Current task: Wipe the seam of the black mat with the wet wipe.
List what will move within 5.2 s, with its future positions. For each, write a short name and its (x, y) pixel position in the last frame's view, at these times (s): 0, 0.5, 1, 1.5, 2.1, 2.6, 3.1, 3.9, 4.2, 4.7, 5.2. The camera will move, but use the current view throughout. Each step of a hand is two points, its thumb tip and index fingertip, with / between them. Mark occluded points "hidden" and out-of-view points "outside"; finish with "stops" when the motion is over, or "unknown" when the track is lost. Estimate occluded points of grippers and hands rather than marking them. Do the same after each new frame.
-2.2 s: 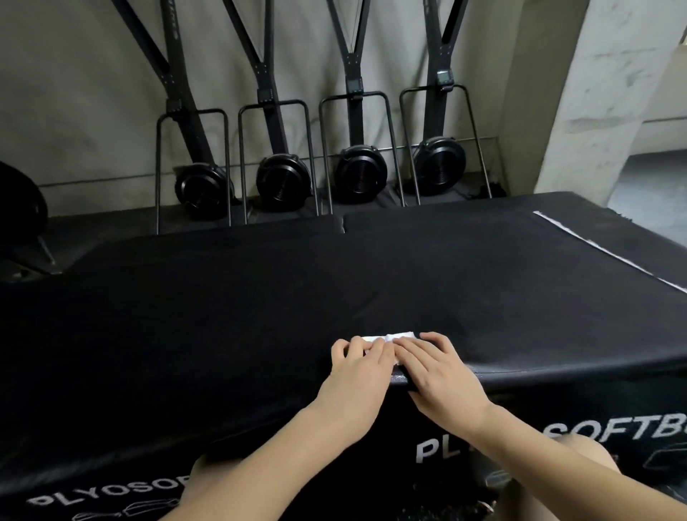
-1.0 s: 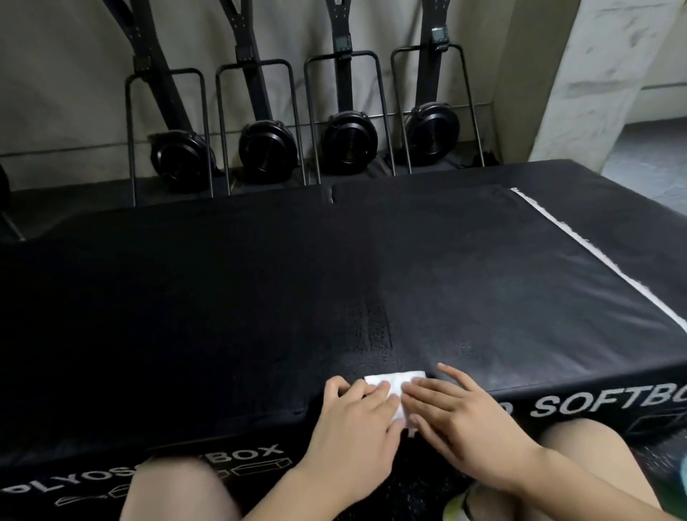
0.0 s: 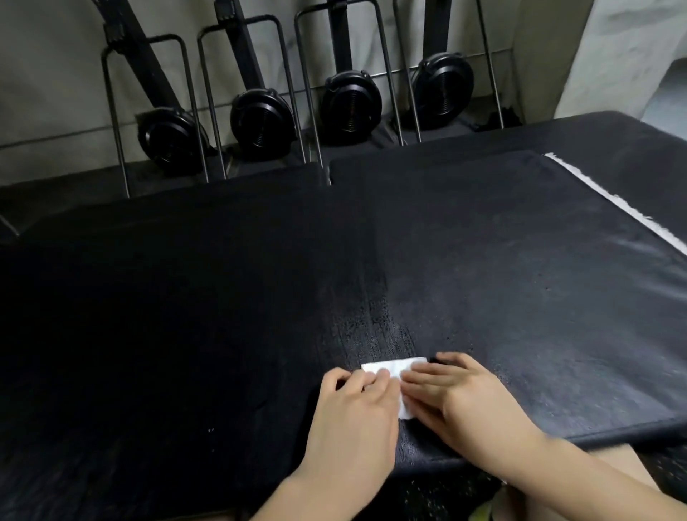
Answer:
white wet wipe: (396, 382) (373, 272) (388, 337) (380, 309) (369, 309) (394, 353) (379, 312) (379, 258) (364, 223) (357, 188) (375, 186)
left hand: (389, 412)/(396, 400) (365, 281)/(365, 287) (379, 352)/(374, 360) (375, 319)/(373, 327) (367, 325)/(370, 313) (388, 375)/(383, 381) (372, 331)/(370, 332) (372, 269)/(372, 271) (356, 229)/(362, 237) (349, 191)/(354, 198) (367, 191)/(374, 198)
right hand: (408, 399)/(406, 397) (373, 282)/(380, 292) (397, 355)/(401, 357) (385, 323)/(391, 331) (377, 326)/(377, 326) (403, 375)/(403, 373) (386, 328)/(388, 332) (384, 270)/(383, 273) (369, 231)/(373, 243) (360, 197)/(365, 206) (376, 195)/(387, 205)

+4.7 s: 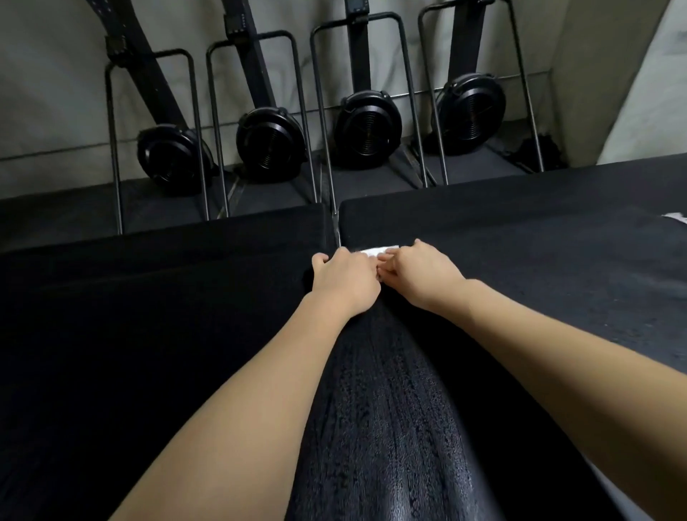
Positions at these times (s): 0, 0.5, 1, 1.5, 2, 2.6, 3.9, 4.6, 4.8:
white wet wipe: (378, 256) (405, 256) (412, 240) (434, 311) (431, 287) (438, 304) (494, 495) outside outside
left hand: (366, 263)/(373, 271) (394, 266)/(403, 274) (405, 245)/(405, 260) (436, 317)/(425, 333) (427, 295)/(429, 297) (434, 313)/(431, 316) outside/(485, 505) outside outside
right hand: (381, 268)/(387, 278) (406, 268)/(421, 283) (412, 249)/(419, 257) (440, 323)/(439, 329) (431, 293)/(451, 309) (445, 319)/(453, 327) outside outside outside

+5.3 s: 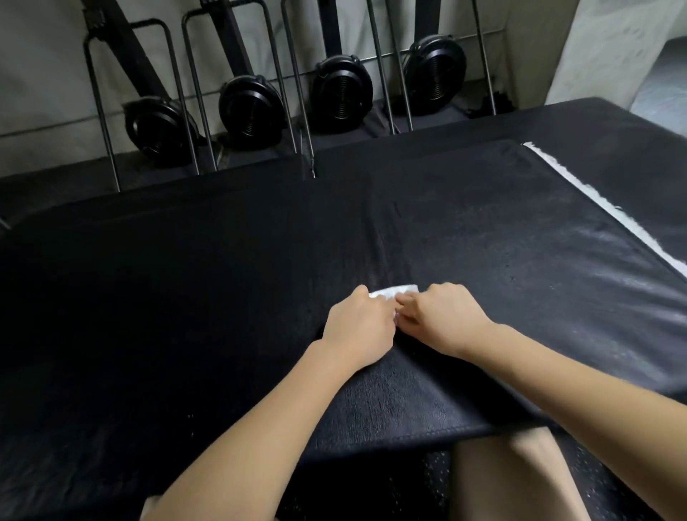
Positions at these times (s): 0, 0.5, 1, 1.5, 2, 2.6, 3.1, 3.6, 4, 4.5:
white wet wipe: (394, 298) (402, 310) (414, 406) (424, 423) (375, 435) (213, 461) (412, 427) (461, 383) (427, 265) (436, 284)
left hand: (392, 305)/(389, 306) (395, 321)/(401, 316) (415, 424)/(411, 406) (423, 451)/(421, 428) (359, 467)/(367, 456) (200, 489)/(208, 473) (401, 458)/(407, 440) (455, 427)/(454, 394) (419, 277)/(426, 274) (432, 300)/(435, 296)
right hand: (398, 311)/(414, 314) (398, 322)/(413, 322) (422, 431)/(442, 431) (425, 446)/(436, 424) (390, 463)/(380, 447) (244, 516)/(231, 507) (435, 469)/(422, 457) (478, 426)/(464, 412) (438, 283)/(430, 285) (444, 301)/(437, 303)

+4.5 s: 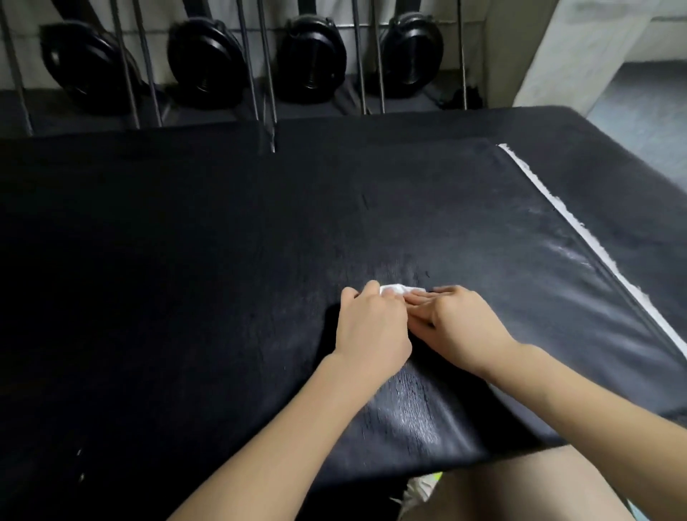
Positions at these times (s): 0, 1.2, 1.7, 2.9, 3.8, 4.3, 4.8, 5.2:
white wet wipe: (401, 294) (393, 276) (388, 240) (372, 201) (366, 180) (355, 145) (364, 169) (384, 145)
left hand: (396, 314)/(399, 308) (398, 289)/(394, 278) (390, 245)/(386, 244) (374, 203)/(370, 203) (367, 178)/(366, 177) (352, 146)/(356, 149) (362, 168)/(364, 172) (377, 150)/(377, 159)
right hand: (409, 313)/(399, 312) (405, 300)/(393, 294) (395, 251)/(388, 260) (380, 210)/(374, 221) (372, 188)/(374, 200) (360, 150)/(361, 159) (368, 174)/(373, 189) (388, 146)/(391, 156)

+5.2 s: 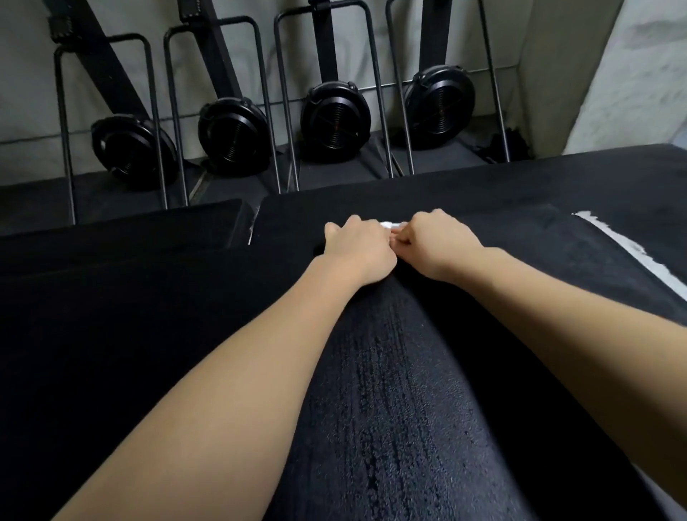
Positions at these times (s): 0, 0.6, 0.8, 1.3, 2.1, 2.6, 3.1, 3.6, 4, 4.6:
white wet wipe: (393, 229) (411, 285) (405, 265) (405, 239) (404, 237) (434, 327) (445, 403) (454, 411) outside (469, 474)
left hand: (380, 239)/(384, 250) (414, 289)/(411, 293) (405, 266)/(409, 265) (393, 252)/(404, 258) (396, 237)/(405, 231) (428, 329)/(419, 342) (448, 433)/(432, 429) (466, 433)/(449, 419) outside (484, 515)/(455, 474)
right hand: (398, 231)/(405, 243) (417, 297)/(419, 304) (408, 277)/(409, 283) (409, 246)/(414, 259) (408, 243)/(408, 251) (438, 339)/(436, 341) (469, 424)/(451, 403) (470, 430)/(449, 415) outside (489, 497)/(471, 467)

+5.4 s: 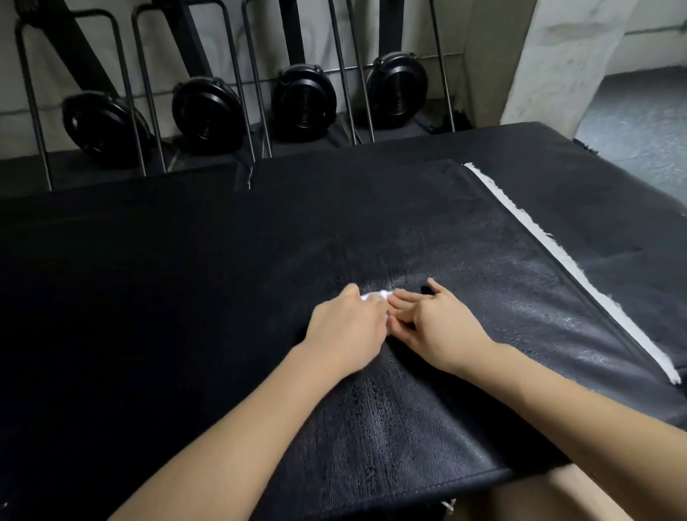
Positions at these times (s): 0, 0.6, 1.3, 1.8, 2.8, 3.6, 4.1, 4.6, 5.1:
white wet wipe: (381, 302) (417, 410) (427, 473) (417, 429) (348, 500) outside (391, 493) (357, 492) (255, 440)
left hand: (387, 308)/(382, 297) (420, 463)/(407, 442) outside/(425, 498) (429, 489)/(416, 471) outside/(354, 508) outside (394, 509)/(398, 490) (358, 514)/(364, 491) (254, 480)/(266, 446)
right hand: (391, 320)/(385, 313) (432, 432)/(416, 417) (442, 490)/(424, 472) (428, 446)/(412, 428) outside/(361, 514) outside outside/(405, 503) outside/(370, 510) (279, 475)/(276, 467)

